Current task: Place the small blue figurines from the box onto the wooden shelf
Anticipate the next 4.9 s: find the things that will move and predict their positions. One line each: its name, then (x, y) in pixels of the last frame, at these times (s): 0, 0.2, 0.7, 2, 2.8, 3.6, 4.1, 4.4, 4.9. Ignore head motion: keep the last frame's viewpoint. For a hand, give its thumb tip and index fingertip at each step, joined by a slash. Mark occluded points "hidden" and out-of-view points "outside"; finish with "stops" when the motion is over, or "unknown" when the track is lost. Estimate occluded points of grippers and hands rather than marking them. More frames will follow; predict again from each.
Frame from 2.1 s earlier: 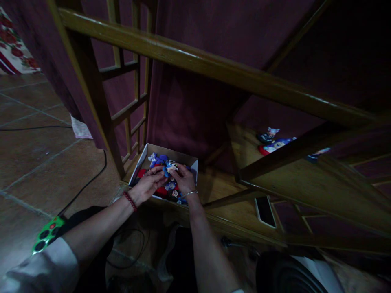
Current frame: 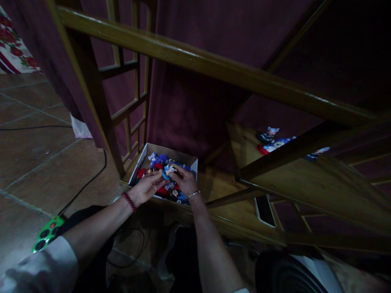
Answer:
figurine with light blue base: (167, 172) (167, 173) (167, 172) (171, 167) (171, 175) (209, 222) (306, 268) (389, 283) outside
left hand: (163, 172)/(162, 173) (163, 172)/(163, 173) (162, 172)/(162, 172) (167, 169)/(166, 165) (168, 180)/(167, 175) (203, 226)/(203, 223) outside/(310, 276) outside/(383, 277) outside
right hand: (169, 173)/(169, 165) (169, 173)/(168, 165) (169, 173)/(169, 165) (173, 169)/(175, 159) (174, 177)/(174, 171) (211, 225)/(208, 213) (304, 269)/(290, 243) outside/(366, 256) outside

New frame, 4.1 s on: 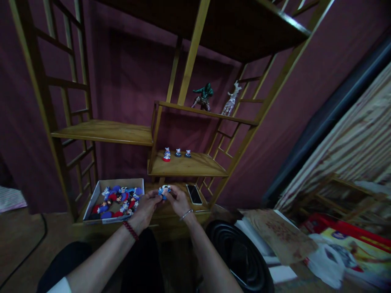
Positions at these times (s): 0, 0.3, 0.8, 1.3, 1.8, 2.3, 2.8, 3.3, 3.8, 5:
figurine with light blue base: (164, 191) (180, 182) (195, 169) (201, 162) (205, 159) (204, 157) (202, 156) (201, 154) stops
left hand: (164, 196)/(163, 192) (180, 187)/(178, 182) (195, 175)/(191, 170) (200, 167)/(198, 163) (203, 164)/(203, 160) (200, 162)/(203, 160) (198, 164)/(196, 161) stops
right hand: (165, 192)/(164, 188) (180, 184)/(178, 179) (196, 175)/(196, 167) (199, 168)/(203, 162) (201, 165)/(203, 160) (201, 161)/(203, 159) unknown

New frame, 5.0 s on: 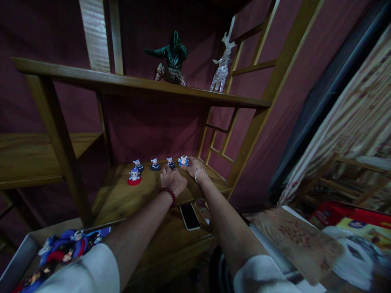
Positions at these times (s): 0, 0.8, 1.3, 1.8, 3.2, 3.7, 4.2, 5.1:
left hand: (181, 178)/(177, 172) (181, 178)/(176, 172) (181, 178)/(176, 172) (181, 178)/(175, 171) (149, 231)/(163, 216) (119, 216)/(124, 196) (125, 202)/(128, 185) (127, 201)/(127, 186)
right hand: (182, 167)/(185, 162) (182, 167)/(185, 163) (183, 166)/(185, 162) (185, 166)/(191, 158) (151, 190)/(149, 184) (137, 182)/(137, 172) (134, 182)/(133, 174) (136, 182)/(132, 175)

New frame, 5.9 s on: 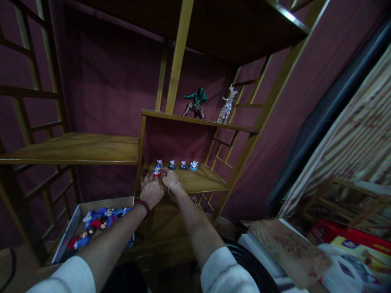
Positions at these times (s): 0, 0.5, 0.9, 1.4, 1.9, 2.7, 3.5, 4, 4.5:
right hand: (164, 176)/(158, 171) (190, 170)/(193, 166) (194, 169)/(199, 167) (192, 168)/(197, 165) (194, 168)/(198, 165) (196, 167)/(202, 164) (182, 167)/(188, 165) stops

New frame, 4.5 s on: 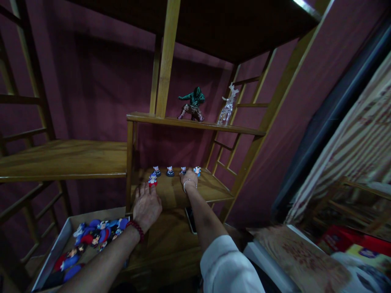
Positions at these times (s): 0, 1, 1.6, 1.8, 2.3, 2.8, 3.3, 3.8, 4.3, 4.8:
right hand: (181, 174)/(187, 172) (181, 175)/(184, 174) (167, 175)/(172, 172) (168, 175)/(172, 171) (168, 174)/(173, 173) (168, 174)/(175, 170) (158, 177)/(160, 170) stops

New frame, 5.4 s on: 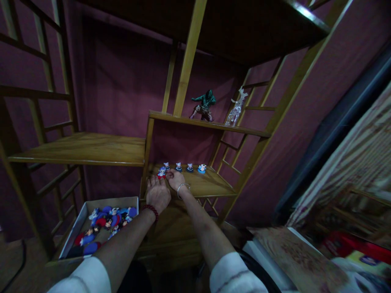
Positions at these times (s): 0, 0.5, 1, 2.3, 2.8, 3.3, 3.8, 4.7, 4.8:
left hand: (165, 187)/(162, 178) (166, 187)/(162, 178) (165, 187)/(161, 178) (134, 243)/(149, 220) (106, 257)/(119, 245) (92, 248)/(97, 244) (94, 248)/(100, 240) (99, 237)/(103, 228) (100, 238)/(105, 226)
right hand: (168, 176)/(166, 173) (166, 177)/(163, 173) (166, 177)/(164, 173) (137, 213)/(134, 212) (119, 230)/(114, 230) (119, 230)/(114, 230) (116, 233)/(114, 228) (108, 234)/(106, 229) (108, 233)/(106, 229)

